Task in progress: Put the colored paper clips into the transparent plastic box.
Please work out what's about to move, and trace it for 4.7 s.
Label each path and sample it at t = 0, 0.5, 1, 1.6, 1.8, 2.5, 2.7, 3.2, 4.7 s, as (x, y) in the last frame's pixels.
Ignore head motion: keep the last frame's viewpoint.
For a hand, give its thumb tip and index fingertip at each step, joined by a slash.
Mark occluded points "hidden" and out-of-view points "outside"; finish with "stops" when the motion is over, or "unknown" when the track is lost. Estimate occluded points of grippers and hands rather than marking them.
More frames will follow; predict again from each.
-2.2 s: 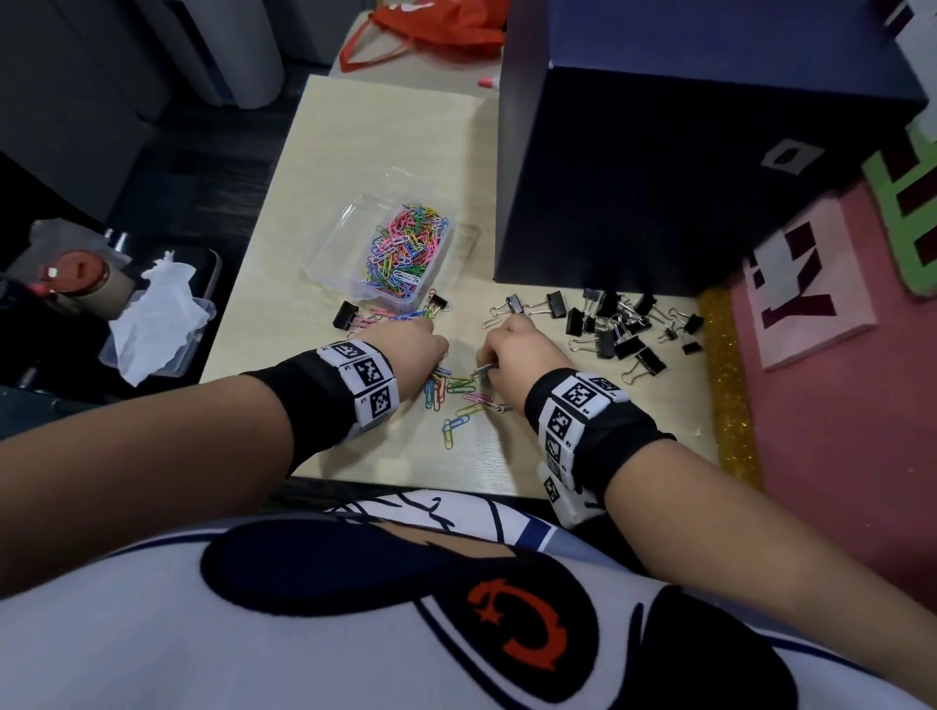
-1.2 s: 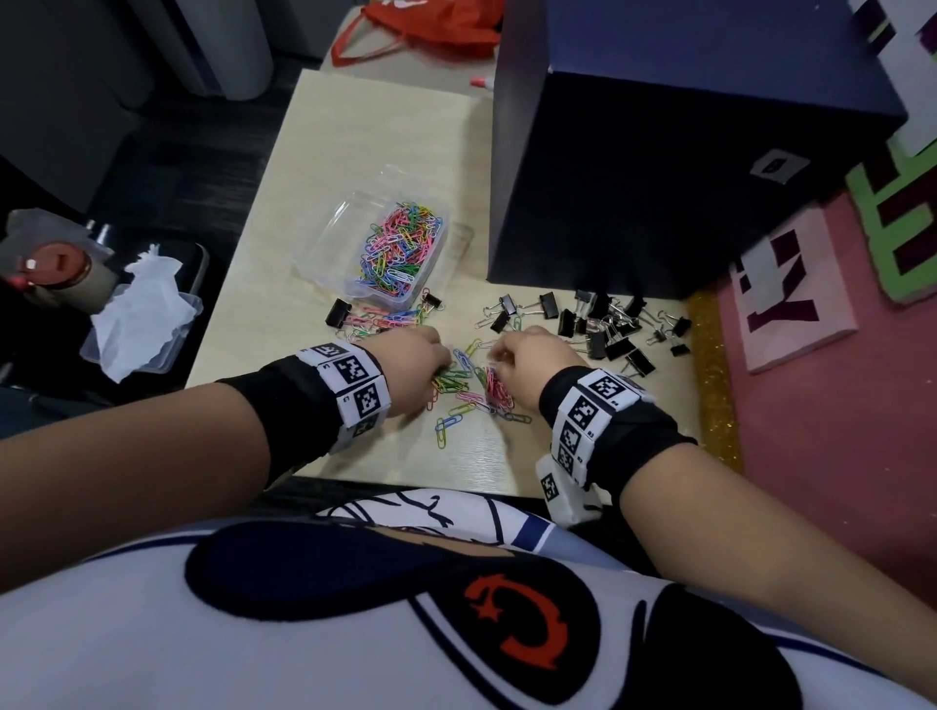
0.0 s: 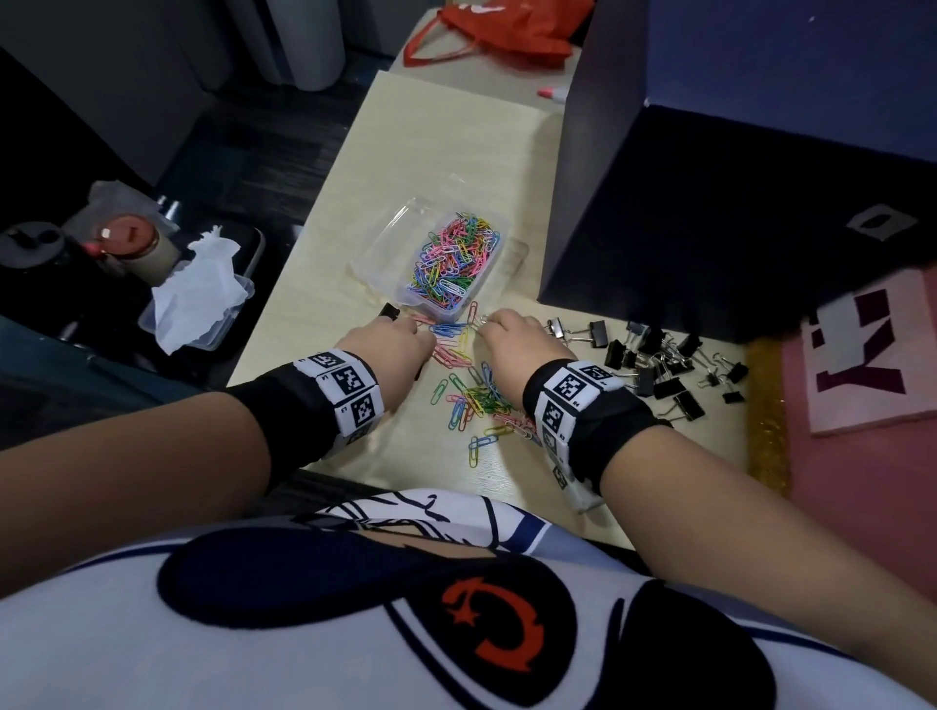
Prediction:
black binder clip: (389, 312) (411, 345) (388, 315) (408, 338) (412, 340) (368, 328) (369, 329) (369, 326) (605, 335)
bunch of colored paper clips: (480, 401) (480, 401) (480, 401) (431, 381) (429, 382) (374, 369) (396, 375) hidden (519, 411)
left hand: (406, 368)/(419, 350) (417, 357)/(413, 328) (379, 321)/(372, 313) (399, 347)/(395, 321) (397, 347)/(401, 325) (360, 342)/(362, 311) (360, 343)/(358, 314) (360, 338)/(358, 311) (605, 335)/(600, 294)
right hand: (509, 360)/(485, 330) (474, 359)/(454, 322) (431, 361)/(398, 320) (457, 388)/(424, 344) (459, 382)/(438, 342) (411, 369)/(394, 349) (411, 372)/(401, 362) (432, 366)/(419, 362) (661, 365)/(699, 336)

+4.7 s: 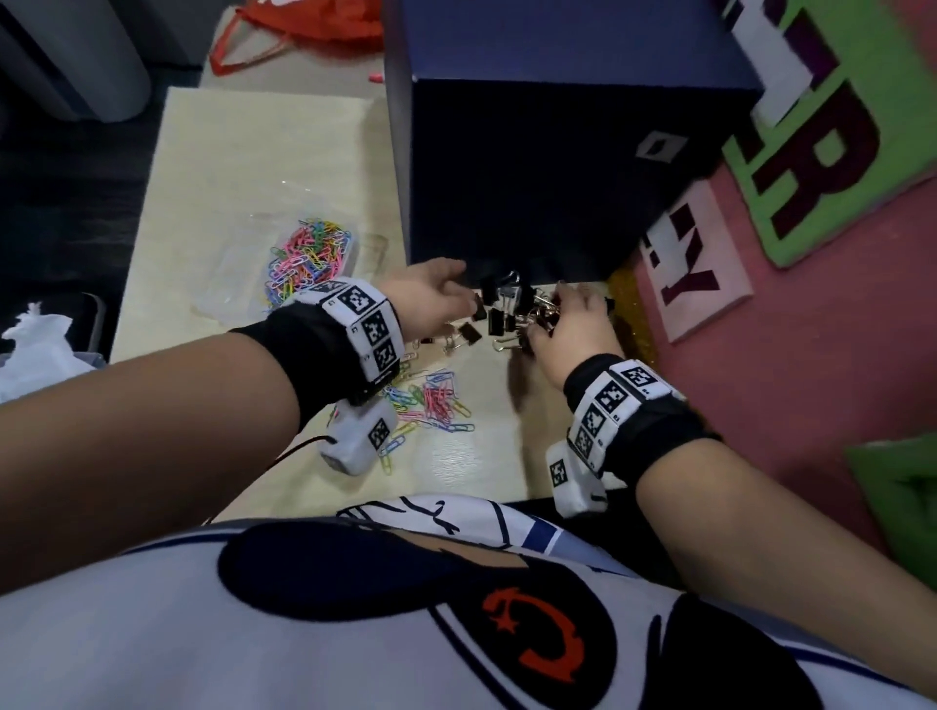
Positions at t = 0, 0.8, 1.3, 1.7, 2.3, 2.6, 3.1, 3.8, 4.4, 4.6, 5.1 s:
transparent plastic box: (286, 263) (286, 263) (286, 263) (286, 263) (286, 263) (286, 263) (286, 263) (280, 279) (306, 284) stops
black binder clip: (477, 307) (429, 310) stops
small black binder clip: (372, 357) (372, 357) (372, 357) (372, 357) (355, 376) (377, 349) (323, 348) stops
bunch of colored paper clips: (427, 403) (427, 403) (422, 404) (364, 406) (364, 406) (364, 406) (395, 404) (380, 414) (367, 406) (365, 397) (373, 371)
bunch of black binder clips: (524, 312) (546, 321) stops
left hand: (472, 309)/(460, 270) (397, 354)/(421, 325) (390, 392)/(418, 375) (324, 357)/(350, 346) (274, 411)/(279, 409) (318, 393)/(343, 376) (368, 398)/(387, 364) (315, 359)/(314, 344) (326, 425)/(340, 363) (336, 409)/(334, 380) (339, 401)/(327, 386)
right hand: (534, 321)/(560, 285) (480, 352)/(464, 330) (453, 364)/(431, 362) (434, 377)/(400, 360) (396, 369)/(383, 358) (453, 346)/(447, 325) (449, 419)/(448, 385) (424, 398)/(420, 361) (372, 441)/(385, 359) (379, 409)/(375, 374) (397, 364)/(394, 342)

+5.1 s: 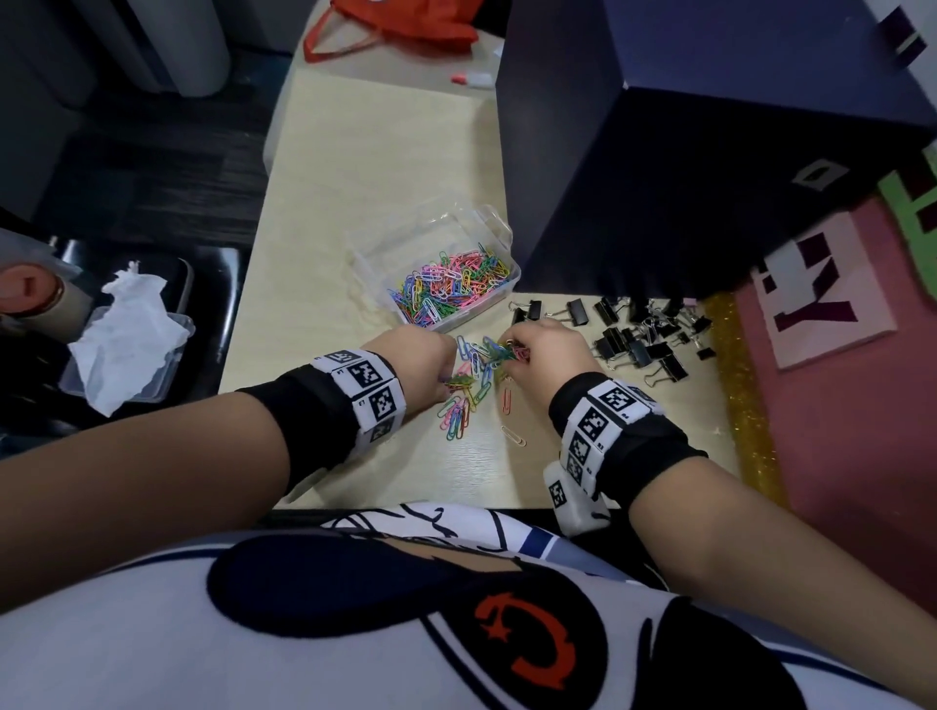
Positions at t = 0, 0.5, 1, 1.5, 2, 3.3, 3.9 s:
bunch of colored paper clips: (480, 363) (469, 272) hidden hidden hidden hidden hidden
bunch of colored paper clips: hidden (471, 375) (467, 378) (490, 374) (467, 272) hidden hidden
left hand: (448, 389)/(441, 372) (457, 291)/(450, 280) (445, 378)/(451, 343) (424, 373)/(426, 370) (441, 296)/(440, 293) (374, 353)/(376, 345) (442, 413)/(461, 356)
right hand: (507, 359)/(501, 337) (479, 275)/(475, 235) (462, 394)/(473, 327) (516, 367)/(494, 358) (486, 269)/(477, 254) (505, 373)/(483, 339) (483, 414)/(495, 349)

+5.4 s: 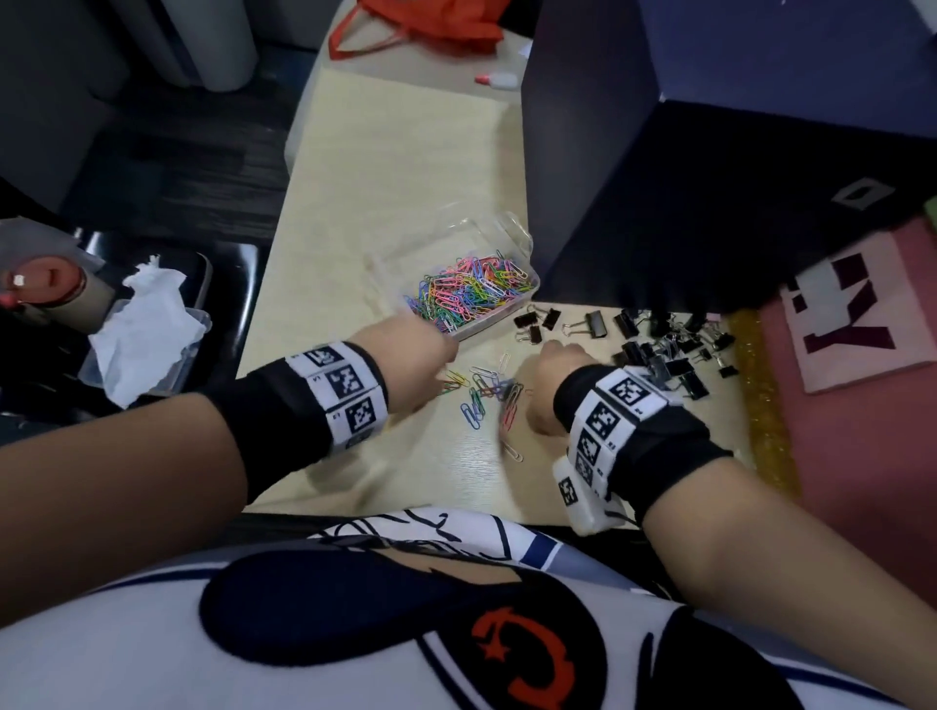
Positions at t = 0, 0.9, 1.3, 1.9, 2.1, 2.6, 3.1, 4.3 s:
bunch of colored paper clips: (488, 392) (482, 364) (478, 285) hidden hidden hidden hidden hidden
small bunch of colored paper clips: hidden hidden (487, 388) (487, 387) (482, 373) (480, 389) (495, 364) hidden
left hand: (439, 370)/(443, 358) (445, 354)/(438, 358) (454, 289)/(453, 283) (438, 375)/(438, 371) (457, 384)/(449, 363) (429, 382)/(435, 381) (429, 386)/(437, 383) (454, 386)/(457, 383)
right hand: (541, 400)/(552, 359) (492, 359)/(480, 359) (500, 289)/(494, 272) (507, 413)/(508, 390) (509, 396)/(497, 351) (503, 388)/(489, 375) (501, 363)/(495, 359) (528, 385)/(515, 378)

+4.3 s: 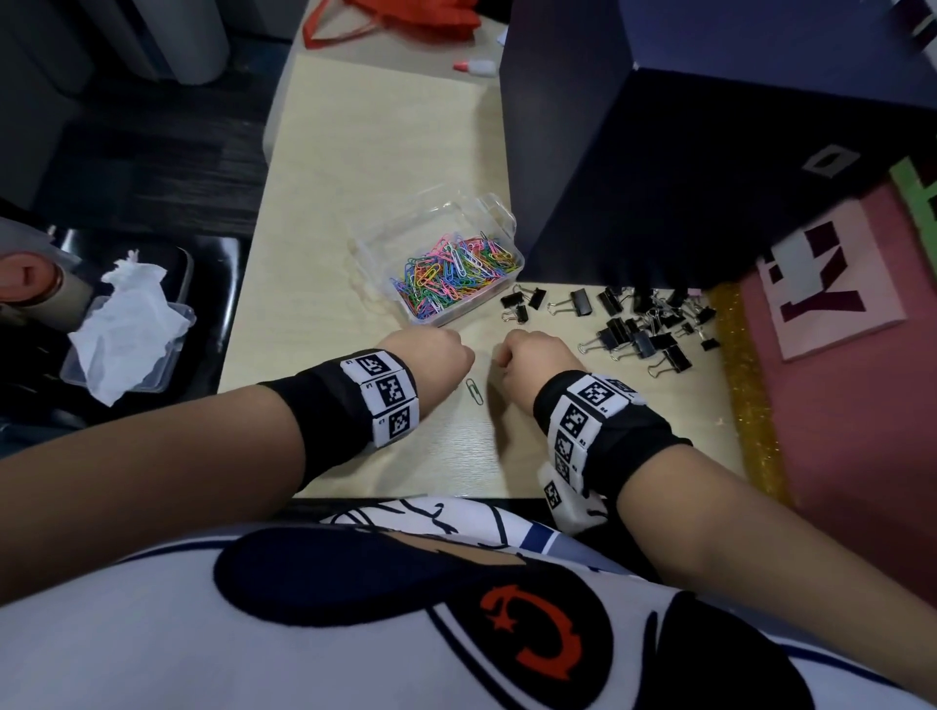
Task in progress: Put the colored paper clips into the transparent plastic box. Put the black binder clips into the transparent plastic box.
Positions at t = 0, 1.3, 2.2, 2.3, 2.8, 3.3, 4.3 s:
transparent plastic box: (441, 259) (445, 273) (444, 312) (443, 313) (438, 318) (436, 307) (439, 286)
bunch of black binder clips: (640, 325) (640, 325) (640, 325) (640, 325) (640, 325) (640, 325) (627, 303)
left hand: (443, 367)/(446, 364) (442, 336)/(433, 332) (418, 323)/(415, 298) (419, 324)/(414, 298) (374, 292)/(401, 284) (359, 330)/(370, 303) (438, 347)/(416, 332)
right hand: (516, 363)/(503, 358) (490, 394)/(496, 388) (475, 343)/(441, 312) (476, 329)/(445, 307) (510, 314)/(486, 291) (553, 352)/(536, 326) (535, 323)/(518, 282)

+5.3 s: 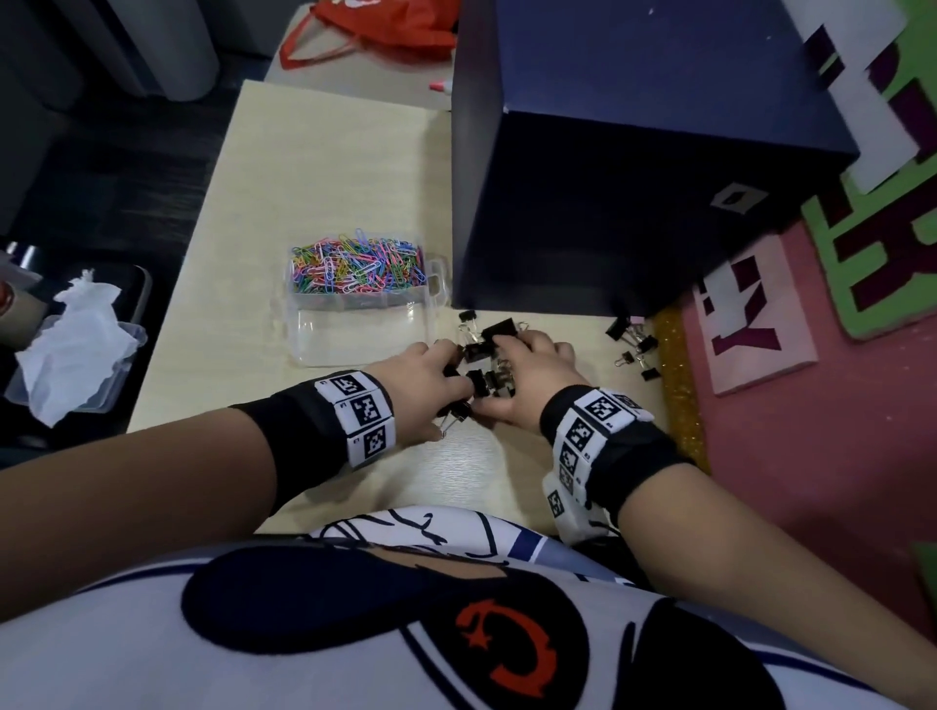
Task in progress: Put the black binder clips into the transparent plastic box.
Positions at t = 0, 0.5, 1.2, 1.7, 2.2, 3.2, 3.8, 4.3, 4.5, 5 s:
bunch of black binder clips: (485, 366) (464, 364) (418, 302) (409, 317) (393, 322) stops
left hand: (441, 433)/(467, 388) (428, 410)/(432, 380) (343, 340)/(345, 305) (379, 416)/(421, 388) (334, 403)/(367, 381) (331, 326)/(341, 297) (343, 403)/(372, 383) (350, 409)/(360, 376) (338, 351)/(341, 312) (361, 398)/(395, 374)
right hand: (478, 396)/(497, 332) (483, 377)/(482, 355) (417, 305)/(417, 272) (432, 319)/(415, 305) (442, 404)/(510, 354) (436, 313)/(448, 293) (466, 397)/(461, 372) (448, 339)/(454, 332) (414, 305)/(420, 282) (429, 392)/(442, 326)

